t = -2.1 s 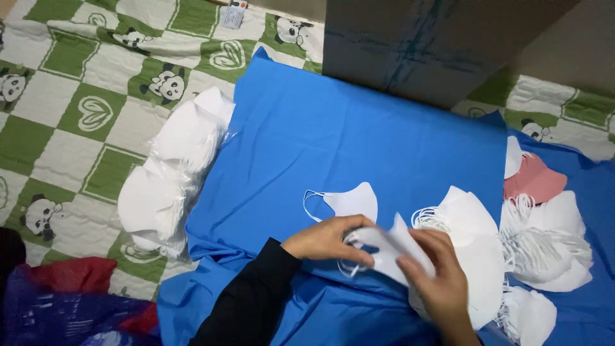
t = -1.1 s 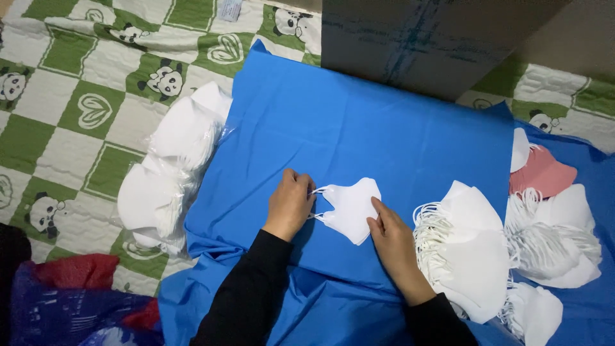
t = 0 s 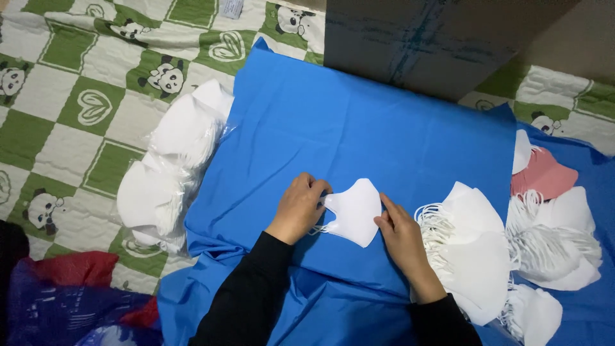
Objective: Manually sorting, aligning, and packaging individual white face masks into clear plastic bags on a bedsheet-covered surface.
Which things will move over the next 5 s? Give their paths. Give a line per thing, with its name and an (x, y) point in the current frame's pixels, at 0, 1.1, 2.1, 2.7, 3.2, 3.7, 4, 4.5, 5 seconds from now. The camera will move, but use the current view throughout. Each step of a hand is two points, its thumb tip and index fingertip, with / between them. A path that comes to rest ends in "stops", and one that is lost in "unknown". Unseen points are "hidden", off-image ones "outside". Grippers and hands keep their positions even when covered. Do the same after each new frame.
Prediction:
white face mask: (477, 275) (481, 273) (440, 287) (373, 214) (358, 210) (356, 209) (362, 208) stops
left hand: (321, 207)/(326, 193) (329, 214)/(328, 185) (372, 256)/(386, 207) (332, 200)/(330, 198) (314, 206)/(314, 192) (314, 198)/(315, 194) (317, 205)/(317, 191) (330, 187)/(331, 178) (334, 190)/(336, 180)
right hand: (376, 217)/(381, 193) (483, 276)/(522, 253) (460, 291)/(466, 275) (390, 227)/(398, 198) (378, 220)/(380, 201) (374, 219)/(376, 200) (376, 225)/(383, 202) (490, 285)/(516, 268) (482, 286)/(511, 267)

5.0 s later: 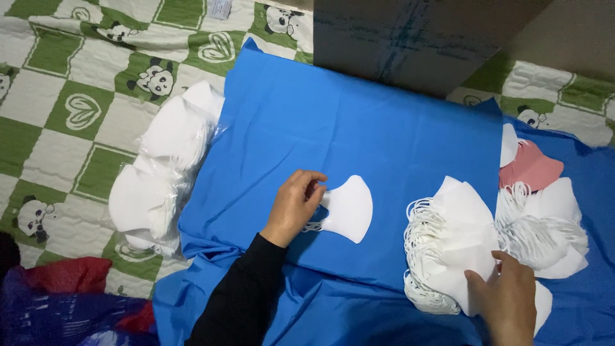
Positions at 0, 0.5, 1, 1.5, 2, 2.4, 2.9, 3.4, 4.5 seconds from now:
white face mask: (465, 267) (465, 267) (496, 270) (462, 253) (461, 251) (460, 249) (407, 260) (357, 218) (344, 207)
left hand: (322, 189)/(323, 180) (325, 193)/(327, 182) (326, 193)/(329, 182) (328, 195)/(330, 183) (331, 197)/(332, 186) (332, 199)/(334, 187) (364, 251)/(376, 204) (328, 198)/(329, 194) (306, 199)/(310, 189)
right hand: (469, 278)/(496, 259) (468, 277)/(498, 262) (511, 300)/(510, 302) (461, 262)/(485, 247) (456, 262)/(485, 247) (458, 262)/(486, 240) (450, 266)/(447, 249) (379, 228)/(377, 205) (369, 208)/(361, 191)

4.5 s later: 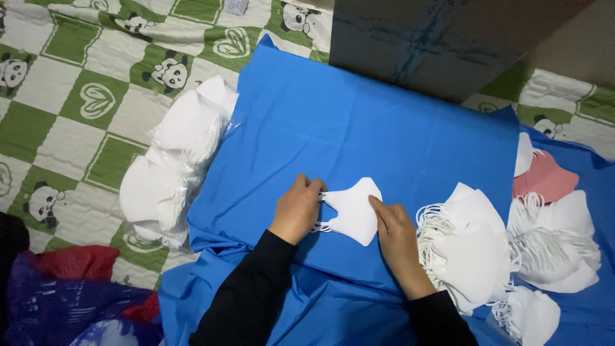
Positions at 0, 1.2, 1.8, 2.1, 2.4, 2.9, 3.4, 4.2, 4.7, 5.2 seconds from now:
white face mask: (476, 261) (476, 261) (469, 258) (471, 259) (472, 264) (476, 271) (380, 251) (367, 225) (358, 218) (354, 217)
left hand: (314, 200)/(319, 191) (329, 195)/(330, 183) (332, 199)/(335, 186) (333, 199)/(336, 186) (333, 199)/(336, 185) (334, 200)/(336, 184) (372, 249)/(373, 225) (332, 204)/(335, 203) (330, 201)/(327, 198) (324, 205)/(322, 196)
right hand: (378, 213)/(371, 196) (458, 275)/(491, 256) (459, 274)/(498, 252) (467, 268)/(499, 257) (490, 271)/(508, 256) (509, 273)/(522, 273) (422, 248)/(419, 236) (389, 233)/(395, 205) (380, 224)/(384, 202) (375, 220)/(372, 203)

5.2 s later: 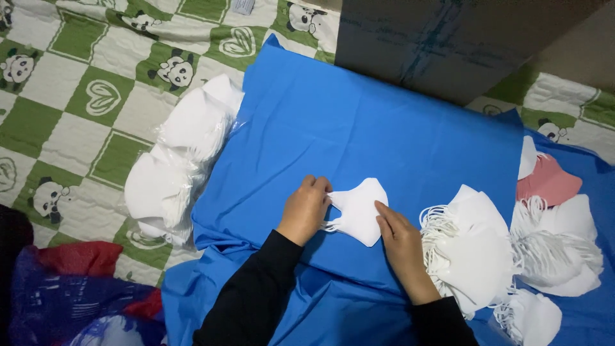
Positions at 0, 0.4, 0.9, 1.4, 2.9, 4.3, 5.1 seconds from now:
white face mask: (479, 262) (479, 262) (479, 262) (477, 261) (392, 232) (361, 211) (365, 211)
left hand: (328, 201)/(326, 192) (318, 200)/(323, 191) (329, 202)/(328, 182) (338, 189)/(336, 178) (365, 228)/(365, 219) (321, 201)/(329, 191) (337, 191)/(328, 167)
right hand: (378, 217)/(375, 201) (379, 220)/(373, 201) (395, 229)/(398, 203) (476, 279)/(510, 261) (419, 241)/(432, 205) (385, 218)/(382, 199) (455, 251)/(475, 221)

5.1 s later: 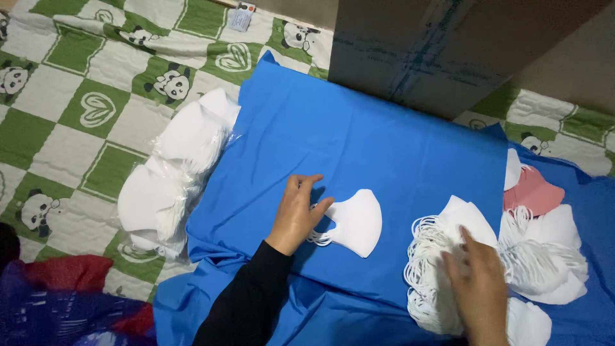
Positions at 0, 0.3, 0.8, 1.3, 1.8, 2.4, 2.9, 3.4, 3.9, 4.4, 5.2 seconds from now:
white face mask: (463, 264) (463, 264) (463, 264) (459, 257) (405, 252) (374, 223) (357, 224) stops
white face mask: hidden hidden hidden hidden hidden (468, 271) (468, 271) (468, 271) (468, 271) (468, 271) (457, 263)
left hand: (330, 202)/(320, 179) (330, 199)/(323, 178) (330, 203)/(325, 182) (331, 204)/(327, 182) (379, 254)/(379, 217) (337, 205)/(340, 201) (323, 211)/(327, 199) (314, 212)/(329, 201) (322, 220)/(326, 189) (328, 200)/(327, 186) (329, 205)/(329, 190)
right hand: (443, 260)/(461, 230) (456, 277)/(488, 256) (454, 277)/(480, 270) (467, 268)/(481, 242) (435, 269)/(437, 250) (394, 236)/(400, 213) (375, 231)/(378, 214) (374, 230)/(376, 212) (383, 237)/(392, 213) (465, 277)/(483, 271) (461, 278)/(484, 259)

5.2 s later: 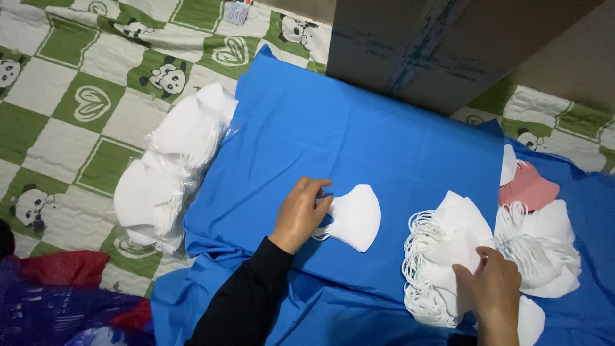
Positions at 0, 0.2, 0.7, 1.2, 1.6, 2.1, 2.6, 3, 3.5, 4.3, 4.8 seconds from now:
white face mask: (455, 258) (456, 255) (458, 255) (433, 276) (384, 242) (375, 214) (353, 217) stops
white face mask: hidden hidden hidden hidden hidden (470, 264) (470, 264) (470, 264) (470, 264) (454, 252) (454, 251)
left hand: (328, 200)/(328, 186) (329, 201)/(329, 186) (329, 200)/(329, 185) (371, 246)/(376, 201) (364, 234)/(361, 227) (336, 199)/(336, 188) (311, 215)/(317, 195) (314, 214)/(326, 196) (316, 209)/(324, 190) (325, 191)/(328, 183) (328, 195)/(330, 186)
right hand: (458, 273)/(482, 254) (458, 274)/(486, 249) (456, 269)/(492, 244) (449, 283)/(464, 256) (402, 252)/(415, 216) (393, 219)/(393, 199) (371, 224)/(367, 206) (370, 225)/(363, 208) (375, 227)/(377, 206) (444, 263)/(470, 240) (443, 261)/(474, 232)

